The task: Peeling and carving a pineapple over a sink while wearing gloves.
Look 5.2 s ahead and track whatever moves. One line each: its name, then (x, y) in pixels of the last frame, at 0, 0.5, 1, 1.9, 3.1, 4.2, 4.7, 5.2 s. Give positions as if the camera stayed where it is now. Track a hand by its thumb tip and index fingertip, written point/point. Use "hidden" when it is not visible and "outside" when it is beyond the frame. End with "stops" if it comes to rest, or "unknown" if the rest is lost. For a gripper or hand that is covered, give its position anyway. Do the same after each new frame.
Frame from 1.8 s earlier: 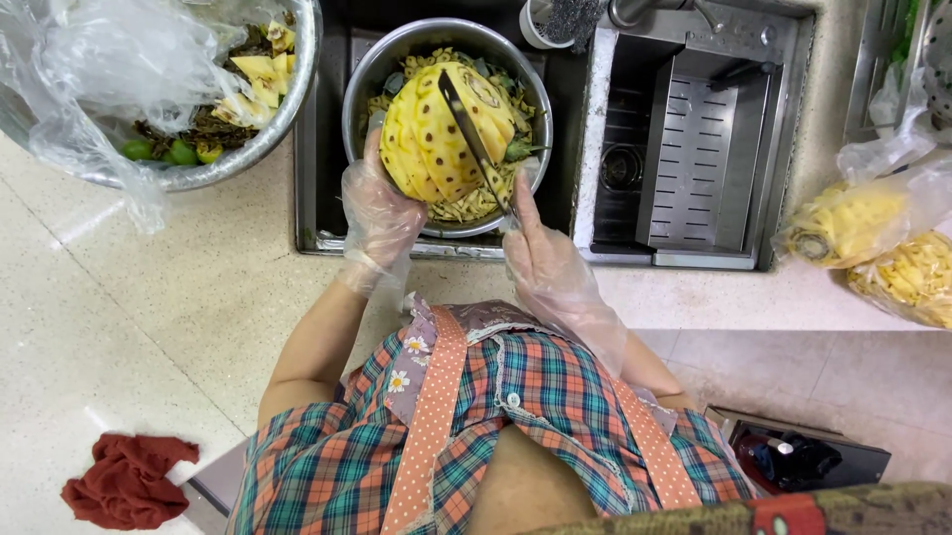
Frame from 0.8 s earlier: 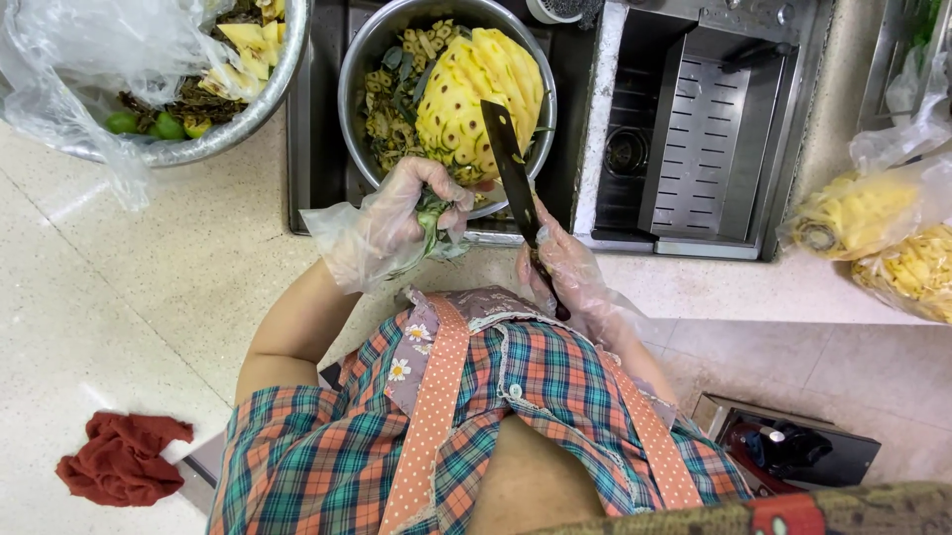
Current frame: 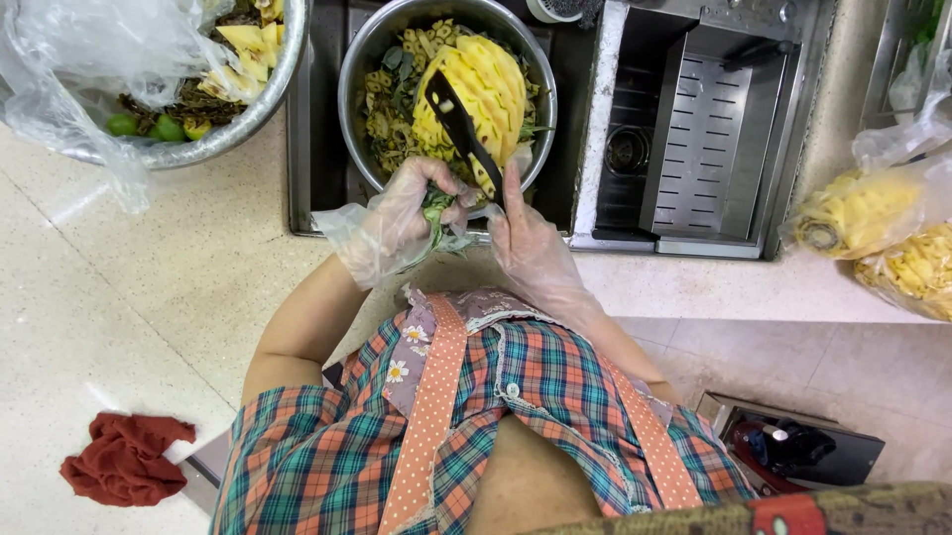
peeled pineapple: (469, 107) (469, 106) (460, 96) (472, 110) (472, 112) (472, 119) (471, 107) (481, 129)
black-bladed kitchen knife: (476, 152) (511, 172) (483, 173) (507, 167) (484, 123) (505, 143) (501, 167) (482, 102)
left hand: (443, 180)/(444, 190) (444, 194)/(452, 198) (440, 186)/(453, 194) (443, 206)/(441, 197) (451, 197)/(453, 144) (442, 183)/(434, 130) (445, 171)/(428, 114) (448, 187)/(442, 127)
right hand: (494, 219)/(520, 157) (538, 219)/(532, 178) (516, 242)/(528, 183) (530, 218)/(521, 171) (498, 186)/(517, 124) (523, 185)/(520, 147) (521, 240)/(542, 185) (505, 165)/(527, 103)

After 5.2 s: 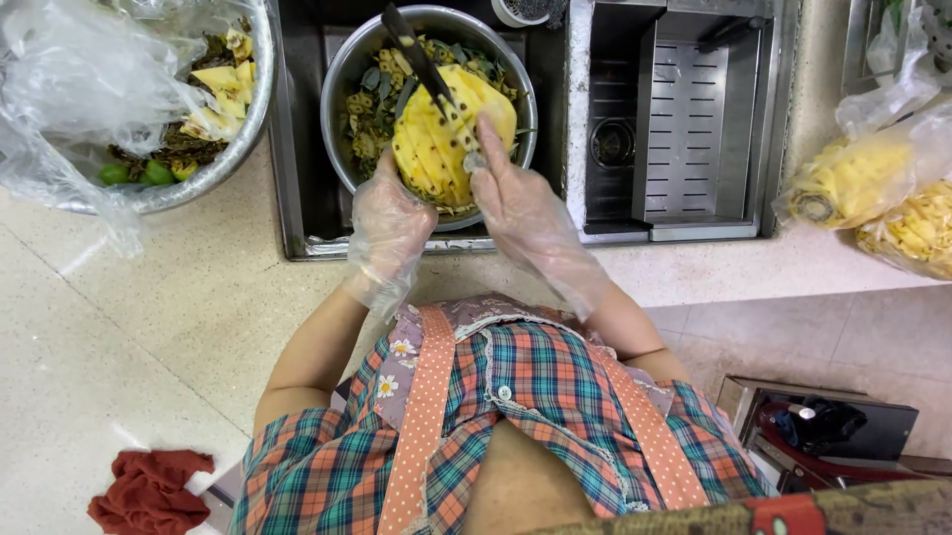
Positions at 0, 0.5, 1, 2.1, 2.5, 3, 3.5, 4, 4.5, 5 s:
peeled pineapple: (451, 134) (459, 128) (472, 179) (429, 131) (432, 128) (449, 144) (458, 134) (458, 134) (435, 126) (439, 129)
black-bladed kitchen knife: (446, 107) (511, 137) (478, 106) (472, 149) (494, 171) (483, 138) (512, 173) (471, 124) (520, 165) (518, 146)
left hand: (425, 193)/(411, 136) (440, 200)/(430, 134) (464, 238)/(458, 165) (418, 210)/(418, 161) (421, 213)/(420, 157) (432, 223)/(435, 164) (448, 213)/(440, 152) (450, 212)/(444, 151) (438, 181)/(407, 129) (439, 185)/(413, 125)
right hand: (475, 166)/(491, 103) (528, 141)/(497, 161) (497, 157)/(479, 133) (510, 205)/(499, 150) (527, 216)/(511, 171) (512, 192)/(511, 134) (536, 245)/(547, 184) (498, 192)/(522, 129) (547, 203)/(527, 161) (539, 186)/(528, 146)

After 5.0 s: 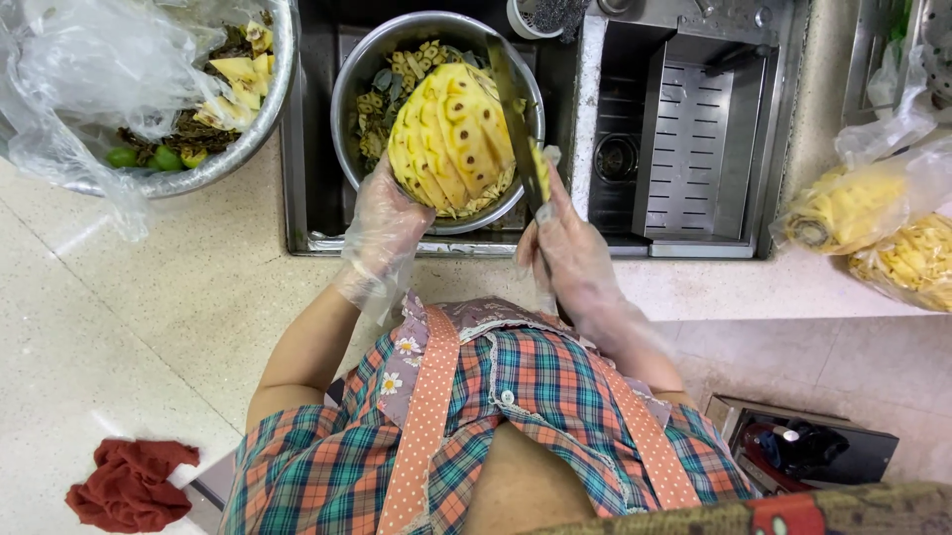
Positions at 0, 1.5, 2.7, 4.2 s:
peeled pineapple: (452, 138) (463, 135) (458, 131) (450, 119)
black-bladed kitchen knife: (530, 160) (491, 174) (483, 142) (447, 130)
left hand: (449, 193)/(427, 133) (437, 206)/(464, 218) (437, 210)/(451, 221) (429, 212)/(429, 217)
right hand: (548, 200)/(539, 161) (517, 213)/(497, 184) (498, 198)/(505, 148) (475, 199)/(485, 135)

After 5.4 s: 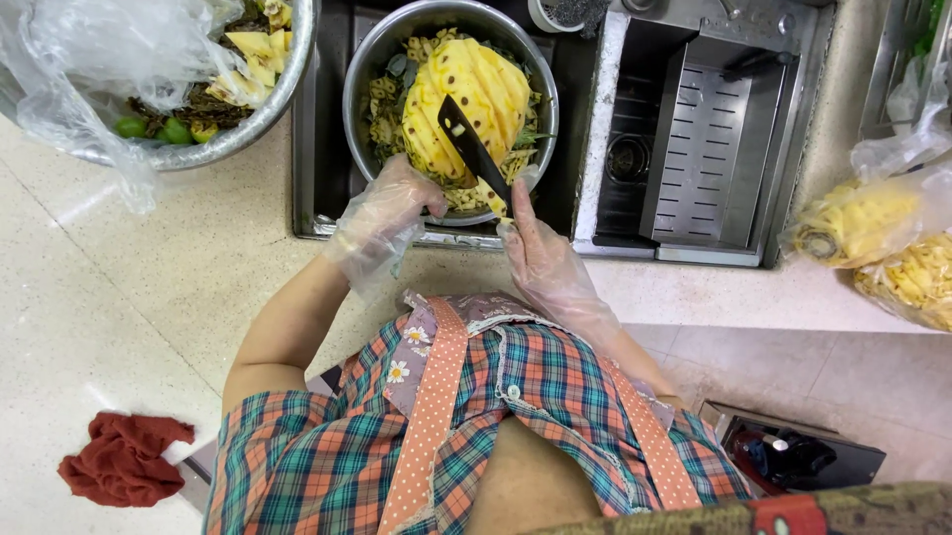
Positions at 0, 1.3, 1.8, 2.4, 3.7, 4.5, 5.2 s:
peeled pineapple: (464, 111) (457, 109) (457, 109) (486, 127) (472, 132) (467, 120) (456, 120)
black-bladed kitchen knife: (485, 169) (488, 172) (463, 109) (539, 136) (529, 165) (486, 127) (532, 162)
left hand: (436, 208)/(433, 205) (434, 189)/(429, 130) (432, 190)/(424, 131) (448, 200)/(424, 144) (463, 191)/(446, 130) (458, 198)/(445, 122) (457, 167)/(411, 104)
right hand: (503, 238)/(520, 182) (513, 237)/(536, 179) (488, 174)/(505, 109) (558, 152)/(529, 153) (557, 215)/(538, 160) (506, 198)/(533, 135) (559, 214)/(541, 164)

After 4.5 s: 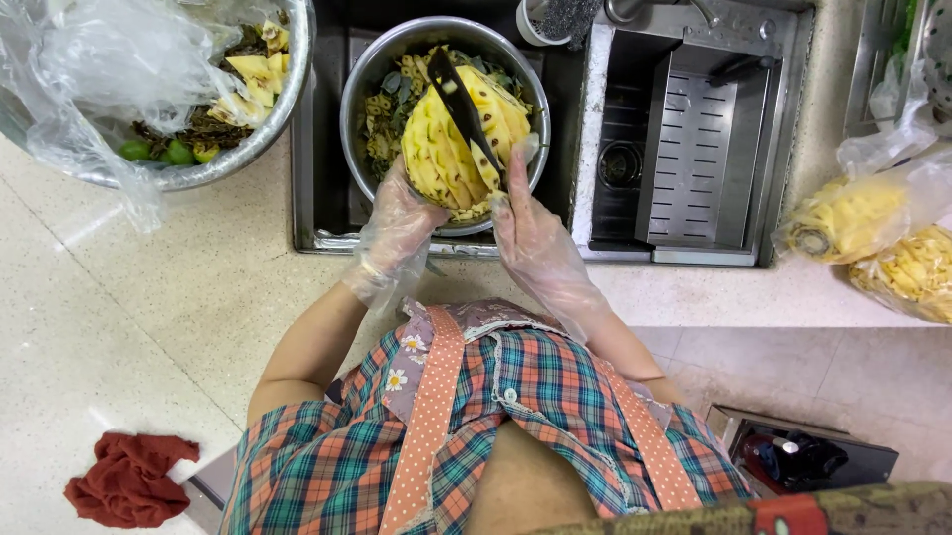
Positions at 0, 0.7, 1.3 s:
black-bladed kitchen knife: (479, 143) (524, 174) (523, 155)
left hand: (454, 212)/(440, 140) (452, 182)/(406, 123) (449, 182)/(414, 130)
right hand: (500, 210)/(524, 149) (550, 224)/(533, 177) (541, 192)/(533, 153)

